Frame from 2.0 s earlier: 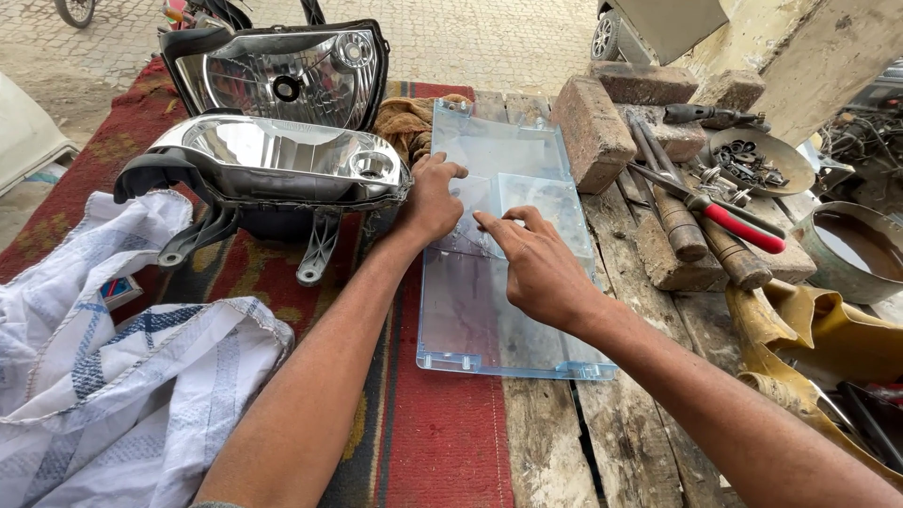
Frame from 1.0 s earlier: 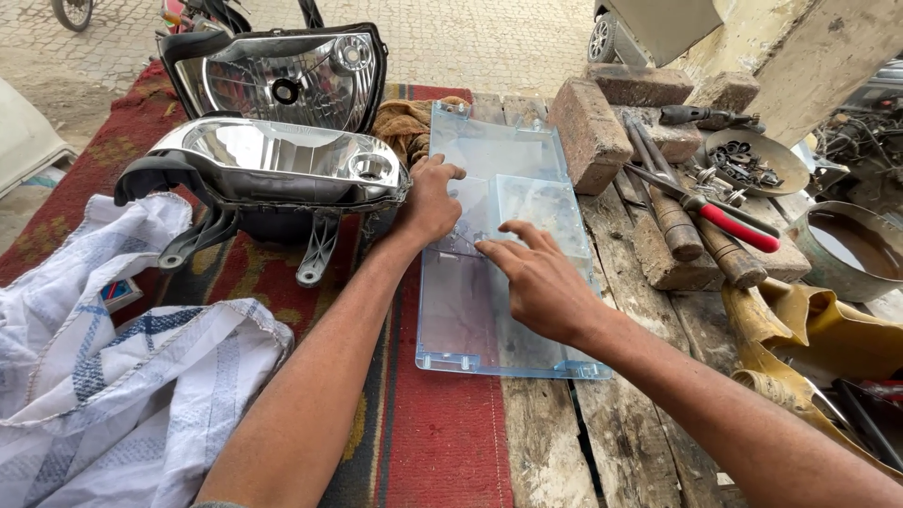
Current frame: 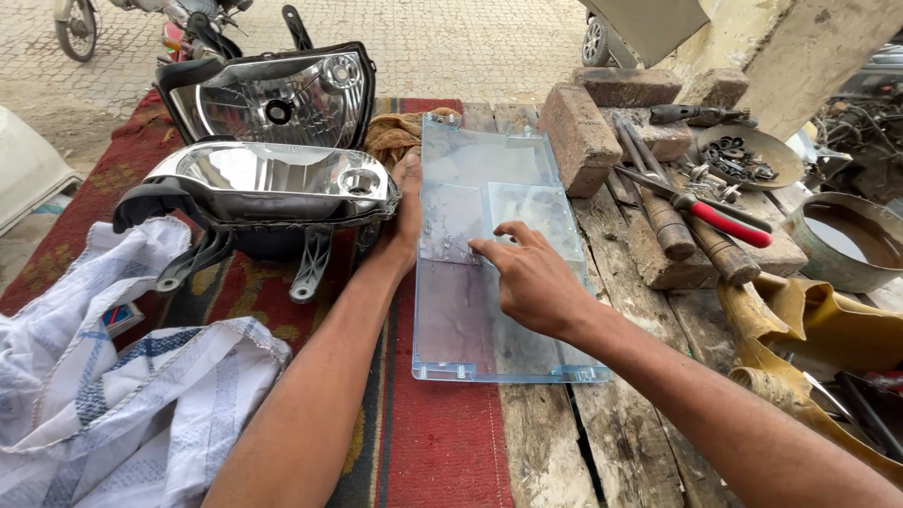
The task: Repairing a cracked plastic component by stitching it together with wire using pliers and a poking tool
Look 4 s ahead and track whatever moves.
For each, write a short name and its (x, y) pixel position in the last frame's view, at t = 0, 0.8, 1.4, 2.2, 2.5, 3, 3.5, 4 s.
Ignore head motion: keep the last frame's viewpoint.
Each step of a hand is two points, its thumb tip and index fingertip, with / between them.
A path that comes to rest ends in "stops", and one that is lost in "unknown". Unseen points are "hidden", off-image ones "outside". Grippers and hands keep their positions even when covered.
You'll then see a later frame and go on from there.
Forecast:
red-handled needle-nose pliers: (697, 209) (697, 209) (697, 209) (674, 195) (677, 190) (679, 194) (690, 154) (642, 160)
left hand: (418, 147)/(420, 145) (424, 172)/(421, 174) (423, 177)/(426, 175) (424, 180)/(425, 173) (427, 181)/(424, 174) (431, 175)/(423, 171) (427, 179)/(422, 174) (445, 187)/(436, 174)
right hand: (515, 266)/(475, 249) (515, 264)/(473, 250) (523, 252)/(486, 236) (666, 209)/(698, 205) (665, 205)/(695, 224) (689, 213)/(681, 199) (679, 176)/(684, 158) (641, 175)/(646, 155)

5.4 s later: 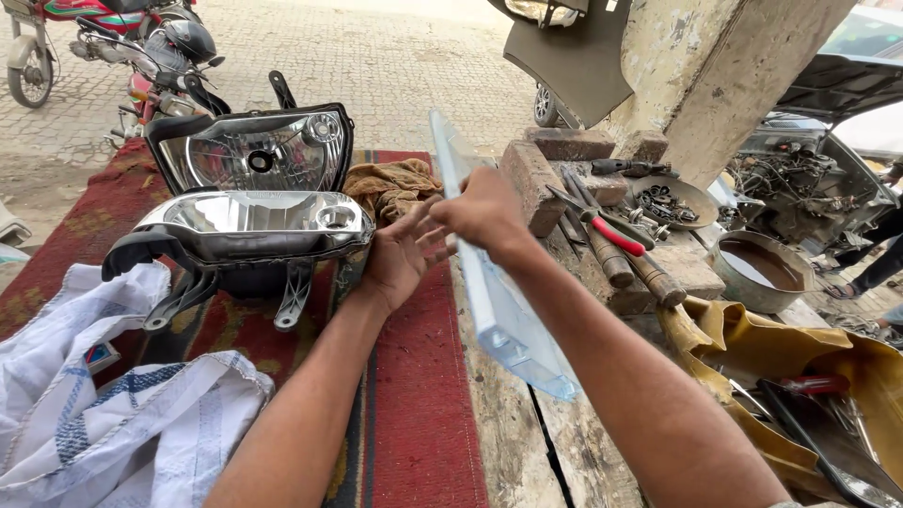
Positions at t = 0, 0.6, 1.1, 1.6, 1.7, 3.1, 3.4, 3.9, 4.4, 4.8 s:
translucent blue plastic panel: (487, 275) (496, 176) (480, 147) (482, 152) (484, 151) (488, 178) (486, 173) (496, 189) (494, 184) (453, 192)
left hand: (421, 204)/(440, 195) (438, 221)/(446, 202) (449, 236)/(454, 200) (467, 239)/(464, 208) (463, 240)/(462, 206) (433, 230)/(435, 233) (436, 227)/(437, 229) (453, 207)/(471, 231) (451, 211)/(457, 235) (450, 239)/(474, 244)
right hand: (427, 220)/(445, 214) (572, 196)/(573, 175) (565, 188)/(565, 167) (560, 192)/(558, 174) (558, 193)/(554, 176) (572, 172)/(558, 162) (579, 170)/(565, 165) (566, 174)/(555, 158) (566, 161)/(550, 145) (515, 186)/(485, 171)

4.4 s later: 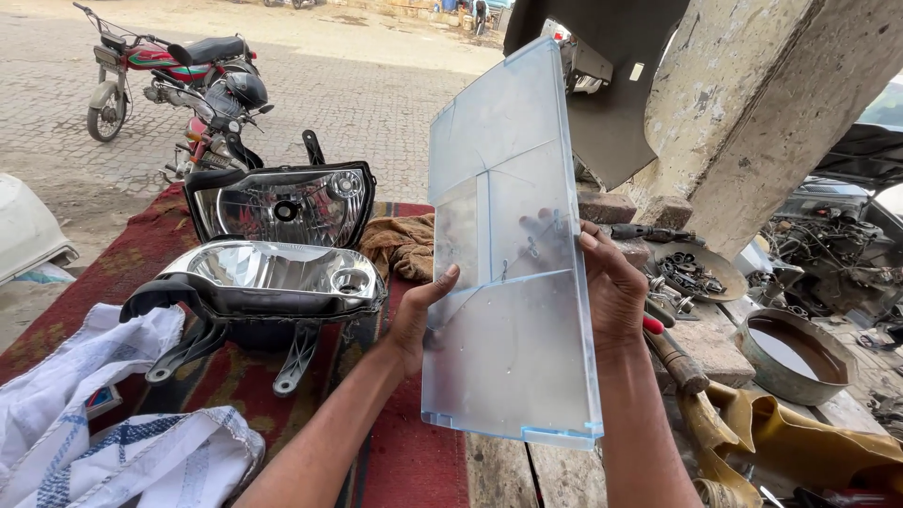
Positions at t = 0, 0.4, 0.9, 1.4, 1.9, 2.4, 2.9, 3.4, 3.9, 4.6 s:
translucent blue plastic panel: (505, 247) (465, 250) (420, 255) (473, 251) (519, 263) (507, 291) (499, 301) (499, 303) (498, 302) (512, 301)
red-handled needle-nose pliers: (652, 319) (652, 319) (652, 319) (652, 319) (652, 319) (652, 319) (626, 303) (619, 294) (580, 277) (575, 258)
left hand: (461, 269)/(468, 293) (460, 295)/(486, 301) (433, 274)/(506, 306) (446, 260)/(485, 272) (423, 252)/(492, 263) (484, 315)/(471, 292) (480, 320)/(465, 303) (486, 318)/(469, 307) (484, 319)/(466, 307) (403, 251)/(481, 273)
right hand: (576, 233)/(561, 215) (523, 253)/(495, 235) (498, 260)/(504, 269) (540, 205)/(532, 224) (589, 219)/(582, 232) (564, 247)/(571, 237) (611, 278)/(614, 278) (613, 294)/(627, 294) (582, 273)/(588, 275) (562, 246)/(581, 248)

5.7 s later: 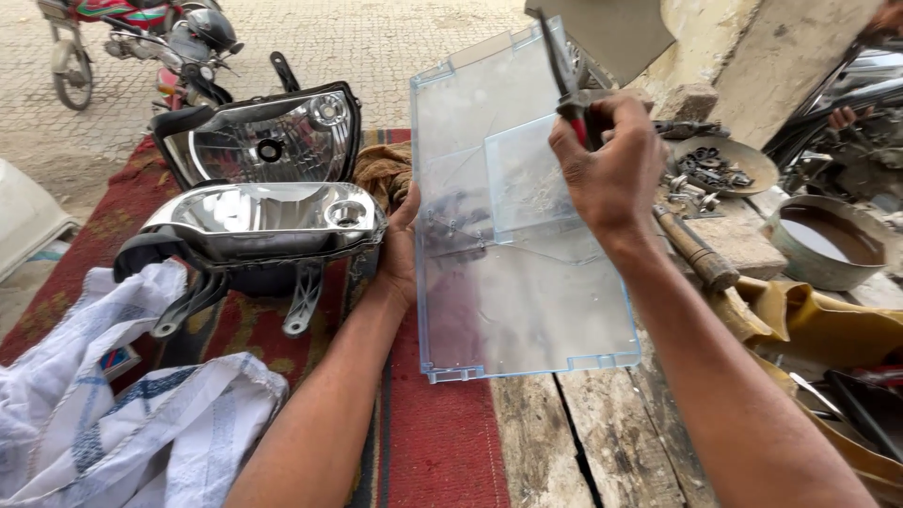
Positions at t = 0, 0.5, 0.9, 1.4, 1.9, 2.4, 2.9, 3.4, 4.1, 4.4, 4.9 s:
translucent blue plastic panel: (516, 214) (489, 224) (480, 228) (480, 228) (480, 231) (481, 236) (490, 238) stops
red-handled needle-nose pliers: (573, 113) (552, 142) (530, 156) (527, 166) (541, 167) (638, 118) (645, 129) stops
left hand: (413, 186)/(467, 193) (424, 178)/(455, 181) (431, 198)/(455, 196) (437, 200)/(460, 195) (432, 205)/(454, 196) (441, 202)/(461, 195) (444, 201)/(460, 193) (451, 203)/(466, 197) (442, 211)/(455, 205) (448, 206)/(460, 201) (445, 203)/(460, 196)
right hand: (558, 122)/(583, 114) (534, 151)/(547, 152) (509, 172)/(531, 165) (505, 180)/(528, 168) (520, 182)/(540, 170) (640, 144)/(650, 145) (665, 145)/(666, 139) (669, 129)/(665, 133) (660, 140)/(662, 132) (672, 138)/(668, 137) (668, 123)/(663, 128)

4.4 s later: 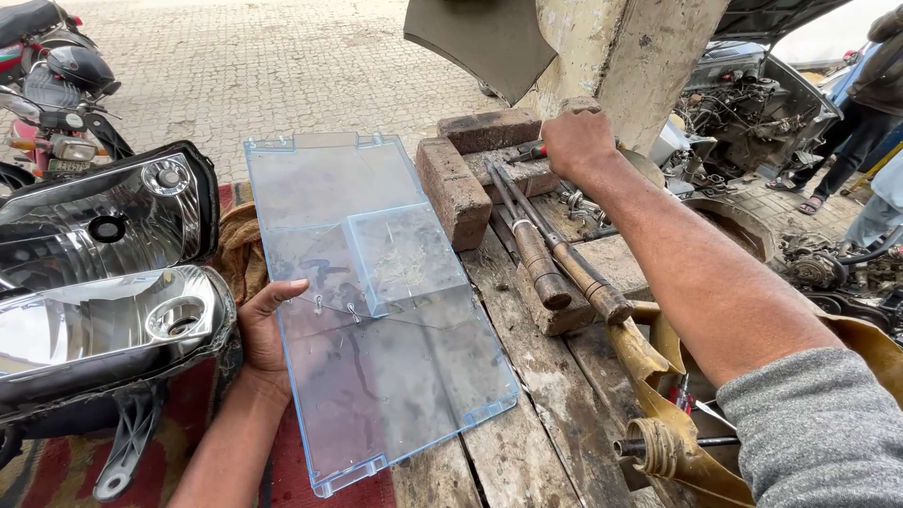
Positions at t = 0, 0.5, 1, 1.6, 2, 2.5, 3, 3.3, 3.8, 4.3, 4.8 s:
right hand: (559, 154)/(556, 152) (551, 141)/(548, 145) (561, 150)/(554, 151) (559, 156)/(554, 144) (555, 155)/(550, 147) (552, 152)/(549, 147) (548, 161)/(560, 151) (556, 154)/(552, 144) (555, 152)/(550, 151) (555, 148)/(550, 150) (543, 175)/(545, 166)

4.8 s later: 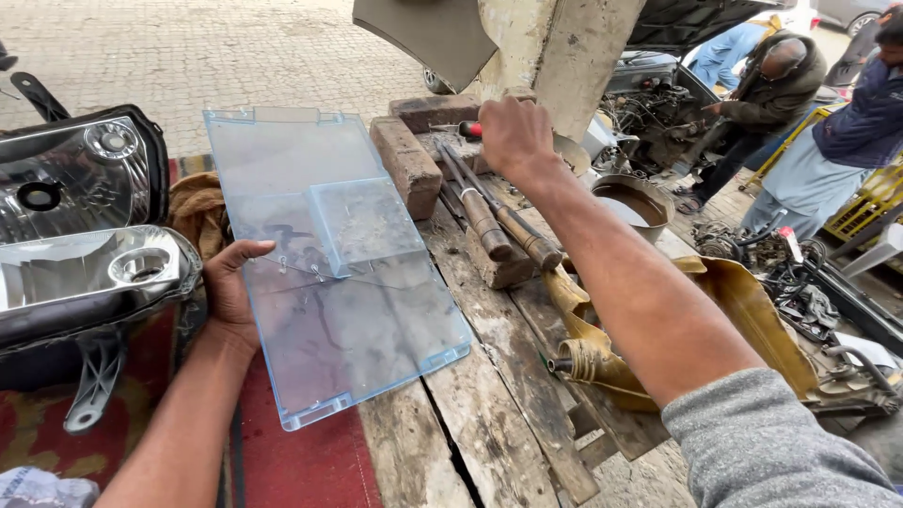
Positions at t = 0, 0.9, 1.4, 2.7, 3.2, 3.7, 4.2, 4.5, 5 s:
translucent blue plastic panel: (330, 257) (345, 262) stops
red-handled needle-nose pliers: (473, 130) (457, 285) (448, 298) (449, 301) (447, 304) (443, 303) stops
left hand: (276, 236)/(297, 224) (282, 252)/(293, 234) (284, 250)/(293, 231) (277, 253)/(285, 232) stops
right hand: (490, 151)/(491, 142) (503, 297)/(463, 284) (485, 306)/(455, 294) (490, 311)/(456, 294) (486, 316)/(457, 301) (486, 315)/(466, 310) (479, 312)/(473, 317) stops

